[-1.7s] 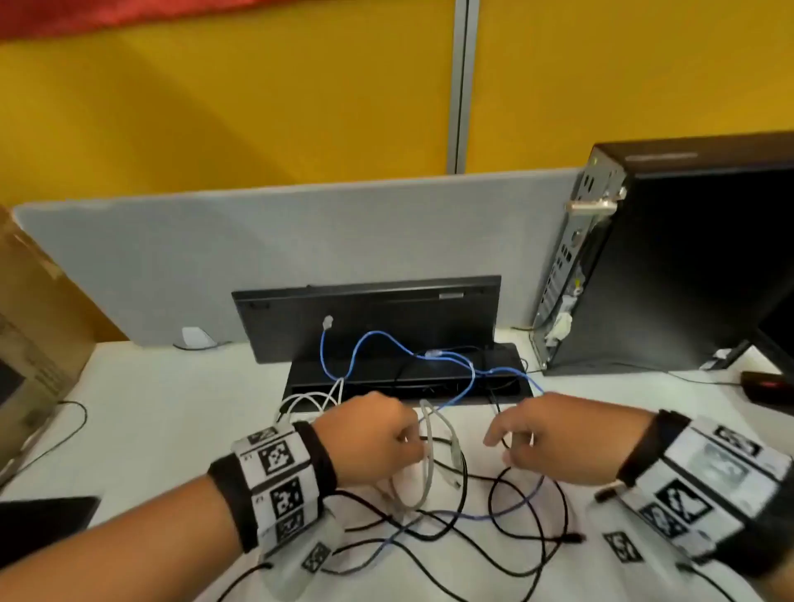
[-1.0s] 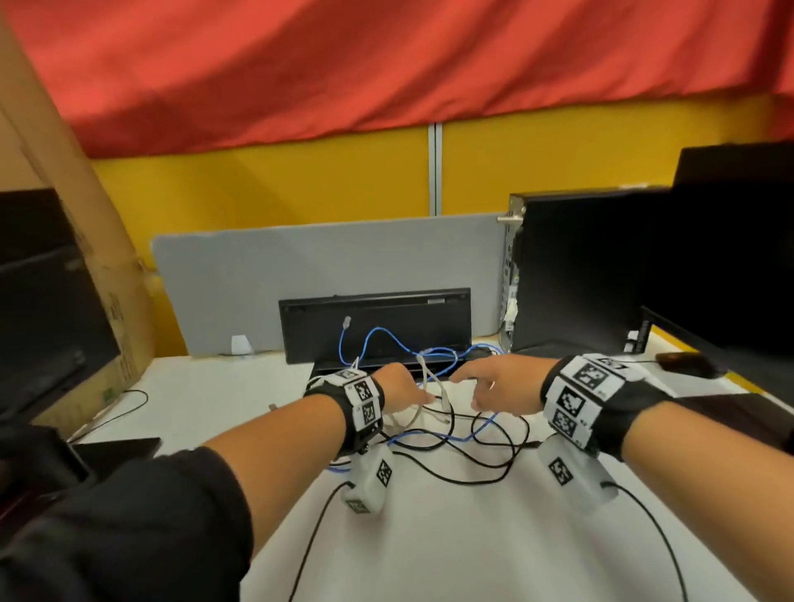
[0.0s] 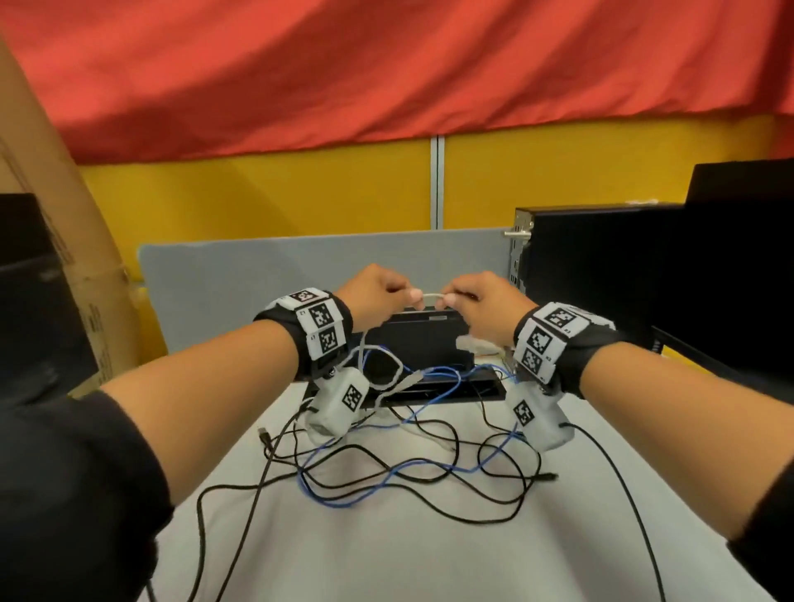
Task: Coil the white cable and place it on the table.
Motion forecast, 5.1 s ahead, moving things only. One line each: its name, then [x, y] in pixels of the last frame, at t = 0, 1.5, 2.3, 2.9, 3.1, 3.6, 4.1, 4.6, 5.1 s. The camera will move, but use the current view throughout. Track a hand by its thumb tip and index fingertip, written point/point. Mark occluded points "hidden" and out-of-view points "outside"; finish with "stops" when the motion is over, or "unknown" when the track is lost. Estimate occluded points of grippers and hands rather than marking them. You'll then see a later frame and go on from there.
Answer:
white network cable: [431, 295] [427, 301] [489, 262] [480, 287] [488, 297] [435, 311] [416, 354] [459, 327] [434, 317]
left hand: [421, 291]/[421, 310] [398, 254]/[385, 278] [360, 274]/[341, 298] [338, 283]/[316, 302] [355, 298]/[332, 323] [389, 281]/[398, 251] [397, 314]/[402, 280] [460, 335]/[480, 358] [446, 301]/[464, 292]
right hand: [445, 296]/[439, 310] [508, 250]/[496, 256] [532, 261]/[528, 277] [538, 284]/[540, 306] [544, 293]/[547, 316] [473, 377]/[492, 396] [434, 369]/[476, 399] [469, 311]/[478, 332] [451, 379]/[457, 385]

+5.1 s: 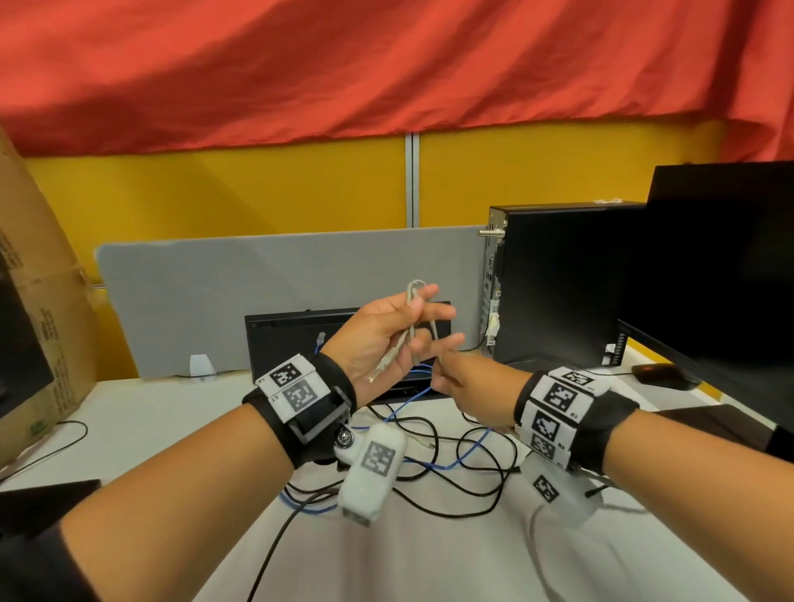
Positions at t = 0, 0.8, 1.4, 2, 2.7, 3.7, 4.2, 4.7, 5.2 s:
white network cable: [413, 317] [417, 341] [418, 319] [419, 335] [414, 333] [434, 351] [437, 350] [454, 357] [440, 363]
left hand: [425, 301]/[443, 291] [418, 349]/[436, 323] [436, 308]/[457, 300] [432, 338]/[429, 295] [421, 331]/[438, 341] [408, 289]/[461, 361] [421, 300]/[464, 349] [436, 340]/[459, 362] [427, 319]/[434, 352]
right hand: [430, 377]/[436, 383] [434, 336]/[440, 346] [454, 359]/[446, 377] [436, 401]/[453, 410] [414, 369]/[426, 392] [442, 353]/[424, 274] [458, 331]/[423, 296] [478, 338]/[445, 308] [439, 352]/[438, 341]

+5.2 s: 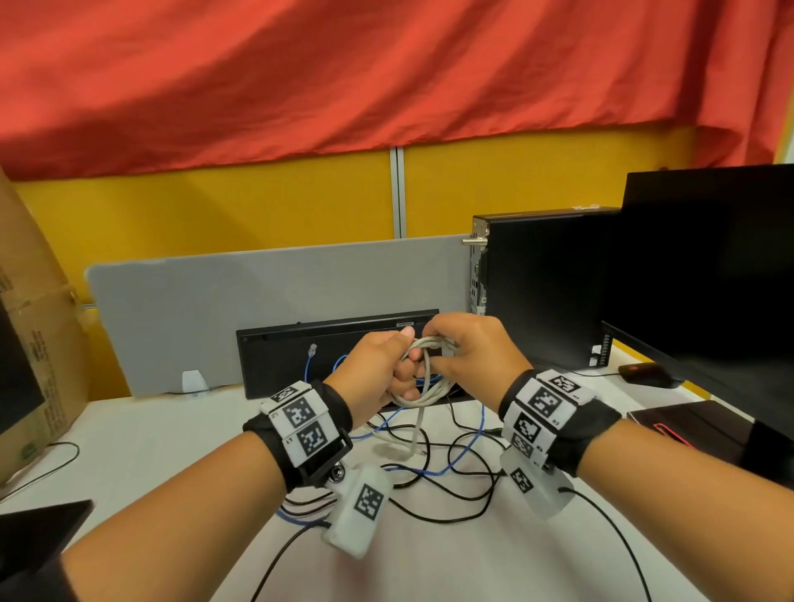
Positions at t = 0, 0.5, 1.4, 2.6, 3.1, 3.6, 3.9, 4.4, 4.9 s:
white network cable: [424, 370] [422, 394] [413, 376] [426, 368] [419, 356] [415, 359] [413, 358] [417, 353] [426, 357]
left hand: [410, 328]/[417, 359] [417, 341]/[421, 364] [417, 337]/[413, 359] [417, 331]/[405, 352] [406, 322]/[417, 344] [407, 320]/[417, 347] [405, 323]/[420, 345] [399, 316]/[409, 333] [409, 336]/[414, 364]
right hand: [423, 359]/[421, 348] [436, 369]/[419, 357] [412, 340]/[408, 326] [441, 330]/[431, 315] [415, 357]/[413, 336] [430, 364]/[404, 324] [410, 360]/[395, 321] [445, 301]/[435, 317] [469, 312]/[455, 314]

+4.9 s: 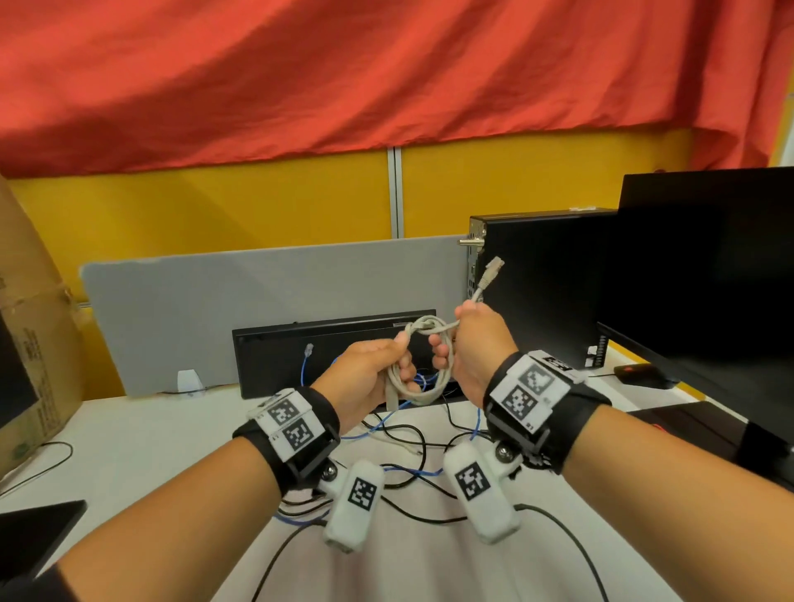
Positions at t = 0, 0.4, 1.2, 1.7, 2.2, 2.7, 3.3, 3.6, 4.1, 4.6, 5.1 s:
white network cable: [422, 357] [415, 372] [407, 358] [405, 347] [410, 351] [411, 355] [416, 353] [413, 355] [409, 352] [411, 359] [376, 345]
left hand: [405, 336]/[410, 364] [407, 323]/[418, 348] [401, 316]/[404, 331] [396, 305]/[408, 318] [393, 333]/[404, 342] [395, 331]/[406, 342] [420, 392]/[413, 343] [418, 392]/[406, 346] [417, 389]/[407, 344] [399, 336]/[413, 341] [361, 308]/[356, 328]
right hand: [465, 313]/[451, 315] [442, 301]/[430, 322] [430, 331]/[428, 333] [403, 342]/[401, 351] [426, 346]/[414, 340] [417, 350]/[396, 340] [432, 361]/[412, 335] [427, 356]/[420, 346] [431, 345]/[421, 331] [408, 366]/[398, 348] [412, 381]/[398, 378]

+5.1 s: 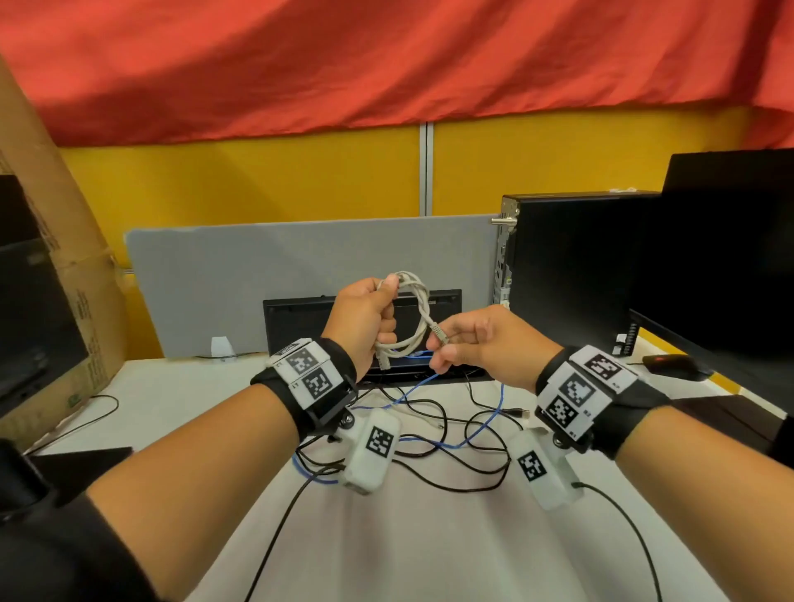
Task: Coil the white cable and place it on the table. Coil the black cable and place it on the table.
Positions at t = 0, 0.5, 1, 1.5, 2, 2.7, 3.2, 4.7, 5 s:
white network cable: [407, 317] [386, 331] [290, 366] [180, 403] [179, 453] [244, 488] stops
thick black HDMI cable: [412, 453] [412, 453] [412, 453] [412, 453] [271, 491] [314, 326] [426, 260] [454, 254] [457, 259]
left hand: [393, 280]/[389, 299] [378, 286]/[375, 307] [292, 353]/[293, 359] [194, 384]/[192, 386] [185, 440]/[188, 440] [320, 318]/[339, 336] [389, 272]/[389, 292] [414, 258]/[416, 276] [397, 260]/[395, 279]
right hand: [441, 352]/[428, 349] [416, 377]/[406, 375] [345, 382]/[336, 388] [189, 524]/[163, 515] [309, 438]/[283, 445] [355, 313]/[348, 313] [468, 249]/[472, 254] [498, 242]/[498, 249] [530, 249]/[525, 255]

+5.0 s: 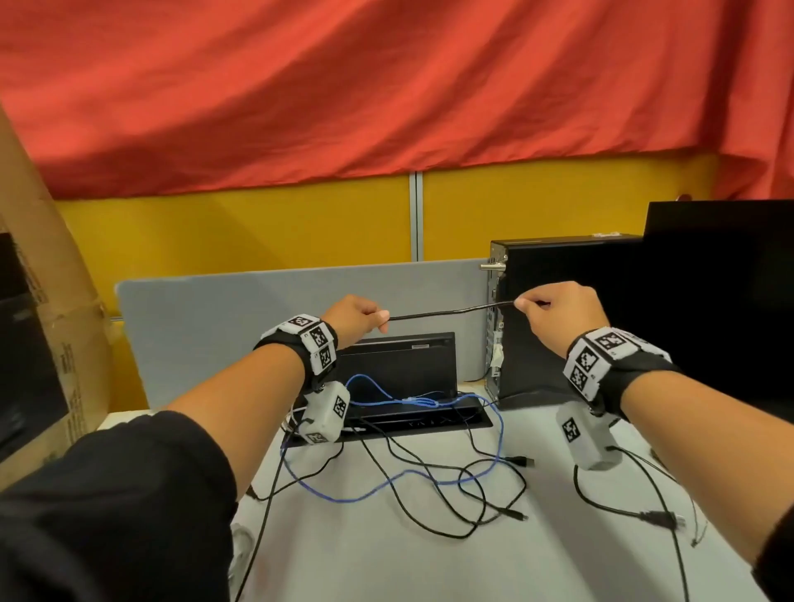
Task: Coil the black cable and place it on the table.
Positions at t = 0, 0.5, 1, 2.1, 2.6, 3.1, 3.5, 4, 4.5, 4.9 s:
thick black HDMI cable: [447, 312] [450, 337] [434, 340] [437, 354] [385, 379] [412, 367] [410, 353] [391, 356] [411, 366] [412, 359]
left hand: [388, 309]/[386, 329] [383, 310]/[381, 326] [419, 334]/[418, 351] [389, 343]/[420, 350] [384, 339]/[388, 315] [401, 375]/[437, 370] [418, 339]/[445, 343] [400, 321]/[403, 305] [414, 359]/[441, 362] [419, 347]/[451, 352]
right hand: [520, 296]/[515, 303] [535, 335]/[523, 334] [452, 333]/[459, 348] [456, 373]/[459, 394] [418, 401]/[437, 425] [421, 353]/[441, 355] [448, 330]/[432, 336] [402, 400]/[422, 425] [421, 359]/[432, 358] [454, 330]/[435, 329]

